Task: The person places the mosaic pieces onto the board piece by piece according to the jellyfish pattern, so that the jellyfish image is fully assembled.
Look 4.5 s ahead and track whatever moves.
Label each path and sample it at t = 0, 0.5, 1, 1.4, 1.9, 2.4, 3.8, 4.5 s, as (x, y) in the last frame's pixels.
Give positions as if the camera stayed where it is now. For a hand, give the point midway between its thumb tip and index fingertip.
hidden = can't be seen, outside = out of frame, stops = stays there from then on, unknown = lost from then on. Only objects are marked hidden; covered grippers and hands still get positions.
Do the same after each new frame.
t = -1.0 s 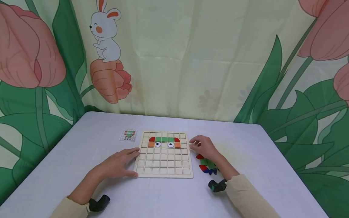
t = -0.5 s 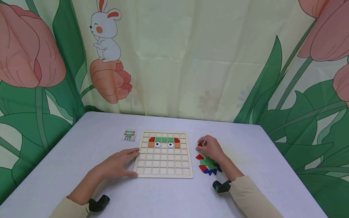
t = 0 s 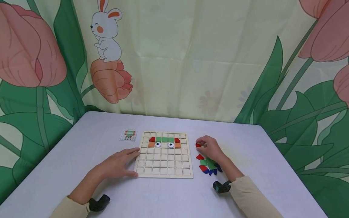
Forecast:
red quarter-circle mosaic piece: (198, 145) (196, 146) (186, 147) (179, 147) (174, 145) (164, 147) (150, 150) (151, 150)
right hand: (198, 146) (196, 147) (187, 148) (180, 149) (175, 147) (165, 149) (152, 152) (154, 152)

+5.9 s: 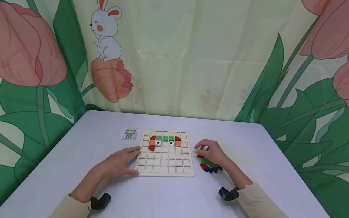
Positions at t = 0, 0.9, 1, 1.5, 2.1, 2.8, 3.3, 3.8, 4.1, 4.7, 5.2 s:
green square mosaic piece: (216, 159) (216, 159) (216, 159) (215, 157) (202, 152) (185, 152) (173, 151) (164, 151) (160, 151) stops
right hand: (197, 151) (219, 160) (219, 159) (218, 159) (205, 154) (186, 154) (175, 153) (165, 153) (163, 153) (159, 151) (166, 150)

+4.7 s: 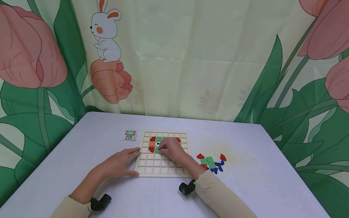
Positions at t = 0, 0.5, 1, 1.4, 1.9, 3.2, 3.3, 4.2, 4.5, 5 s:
green square mosaic piece: (210, 159) (210, 159) (210, 159) (210, 159) (210, 160) (203, 156) (201, 155) (185, 153) (180, 153) (171, 152)
right hand: (159, 152) (167, 150) (183, 152) (196, 154) (214, 159) (206, 157) (204, 157) (187, 155) (182, 155) (174, 153)

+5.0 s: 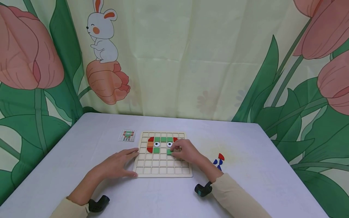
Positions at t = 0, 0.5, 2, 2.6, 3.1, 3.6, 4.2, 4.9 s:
green square mosaic piece: (201, 161) (201, 161) (201, 161) (201, 161) (201, 161) (201, 161) (196, 158) (183, 155)
right hand: (172, 153) (167, 152) (183, 152) (199, 155) (204, 162) (203, 163) (198, 159) (185, 156)

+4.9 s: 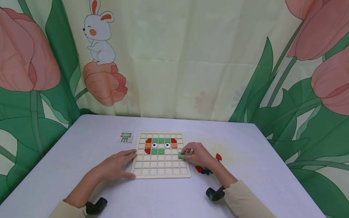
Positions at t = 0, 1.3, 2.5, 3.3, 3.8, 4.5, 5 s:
green square mosaic piece: (181, 156) (168, 151) stops
red quarter-circle mosaic piece: hidden hidden hidden (195, 154) (195, 155) (180, 151) (178, 152)
right hand: (183, 157) (170, 153) (180, 152) (197, 156) (195, 156) (180, 152) (179, 151)

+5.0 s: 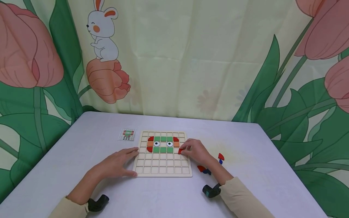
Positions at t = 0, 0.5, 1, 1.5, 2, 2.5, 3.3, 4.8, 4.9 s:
red quarter-circle mosaic piece: (221, 156) (221, 156) (221, 156) (221, 156) hidden hidden (221, 156) (200, 152) (195, 152)
right hand: (181, 151) (177, 151) (178, 150) (185, 150) (195, 151) (207, 151) (223, 157) (200, 154) (195, 154)

